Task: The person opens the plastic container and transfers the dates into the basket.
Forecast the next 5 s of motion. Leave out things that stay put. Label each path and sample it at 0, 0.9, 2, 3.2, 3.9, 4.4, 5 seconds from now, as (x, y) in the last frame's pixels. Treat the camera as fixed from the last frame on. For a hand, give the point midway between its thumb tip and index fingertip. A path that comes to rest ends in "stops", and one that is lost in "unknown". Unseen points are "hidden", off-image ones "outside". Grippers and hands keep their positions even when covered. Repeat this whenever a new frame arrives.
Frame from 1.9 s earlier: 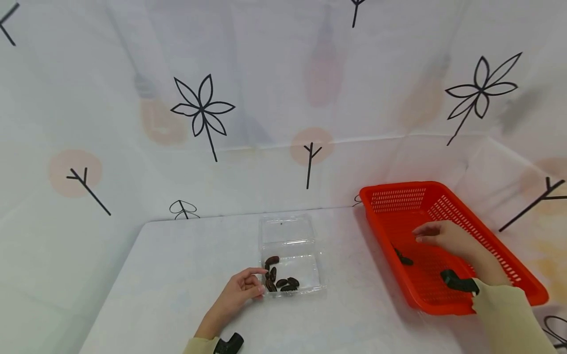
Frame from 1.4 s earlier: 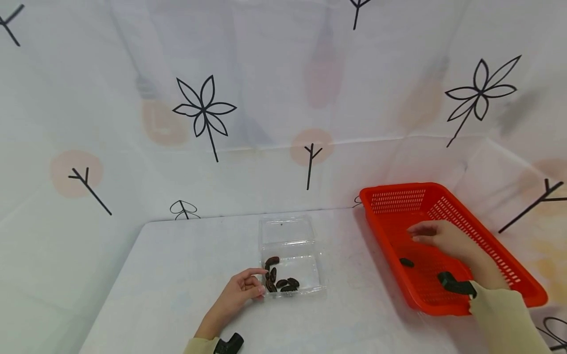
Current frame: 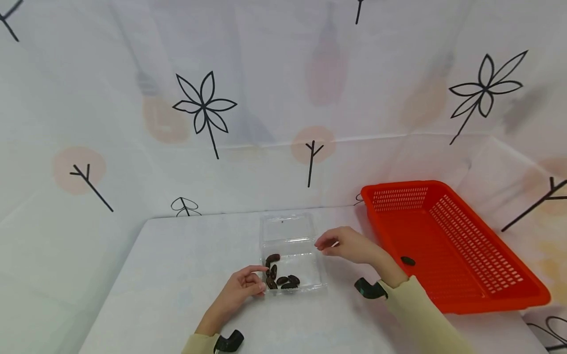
dark brown date: (294, 279) (294, 279) (294, 278) (292, 255) (321, 230) (365, 217) (403, 226)
right hand: (328, 252) (298, 264) (303, 279) (301, 258) (329, 233) (373, 220) (410, 229)

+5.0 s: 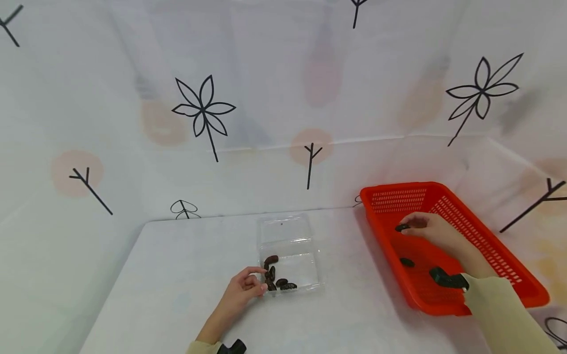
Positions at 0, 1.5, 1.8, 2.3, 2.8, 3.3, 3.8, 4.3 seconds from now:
dark brown date: (402, 227) (398, 252) stops
right hand: (409, 231) (382, 229) (356, 236) (321, 248) (298, 260) (290, 277) (289, 285) (292, 287)

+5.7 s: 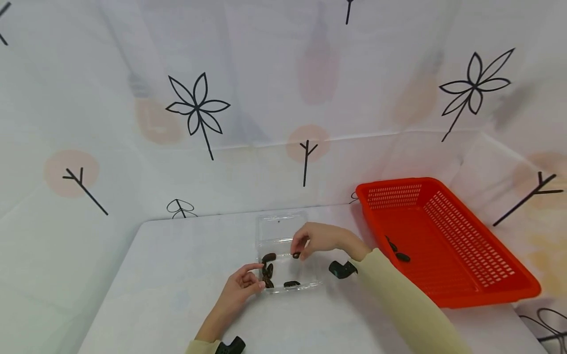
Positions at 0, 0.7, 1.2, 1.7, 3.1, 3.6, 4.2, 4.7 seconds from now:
dark brown date: (296, 255) (327, 243) (362, 232) (391, 234) hidden hidden hidden hidden
right hand: (304, 259) (335, 246) (370, 236) (398, 237) (387, 233) (337, 243) (303, 261) (297, 273)

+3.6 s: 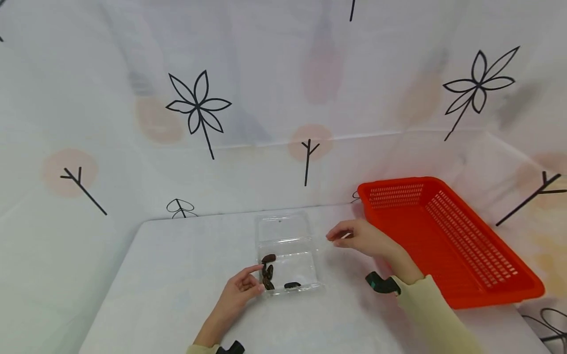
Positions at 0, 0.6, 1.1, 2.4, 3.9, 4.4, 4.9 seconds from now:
dark brown date: (292, 285) (292, 285) (292, 285) (293, 284) (292, 280) (300, 256) (322, 233)
right hand: (340, 243) (305, 261) (299, 274) (300, 285) (296, 280) (304, 255) (327, 231)

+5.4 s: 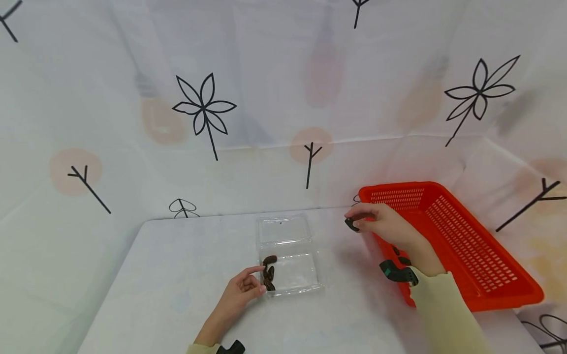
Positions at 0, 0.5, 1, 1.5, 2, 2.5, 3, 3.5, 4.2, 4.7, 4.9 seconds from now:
dark brown date: (352, 224) (392, 225) (410, 235) (416, 237) (408, 249) stops
right hand: (359, 222) (399, 223) (417, 232) (423, 233) (420, 228) (398, 223) (363, 229) (326, 246) (293, 255) (282, 261) (282, 262)

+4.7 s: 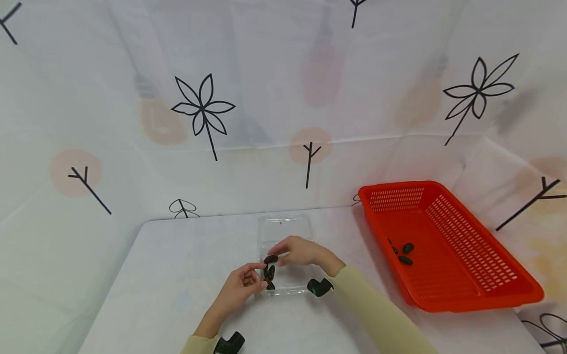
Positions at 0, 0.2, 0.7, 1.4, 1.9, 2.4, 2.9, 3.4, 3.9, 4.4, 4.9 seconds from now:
reddish brown date: (271, 259) (271, 259) (274, 269) (275, 272) (279, 273) (283, 263) (295, 256) (320, 246) (351, 233) (390, 234) (406, 241)
right hand: (281, 261) (281, 261) (283, 270) (286, 275) (289, 273) (291, 265) (303, 256) (328, 246) (360, 234) (398, 234) (414, 242)

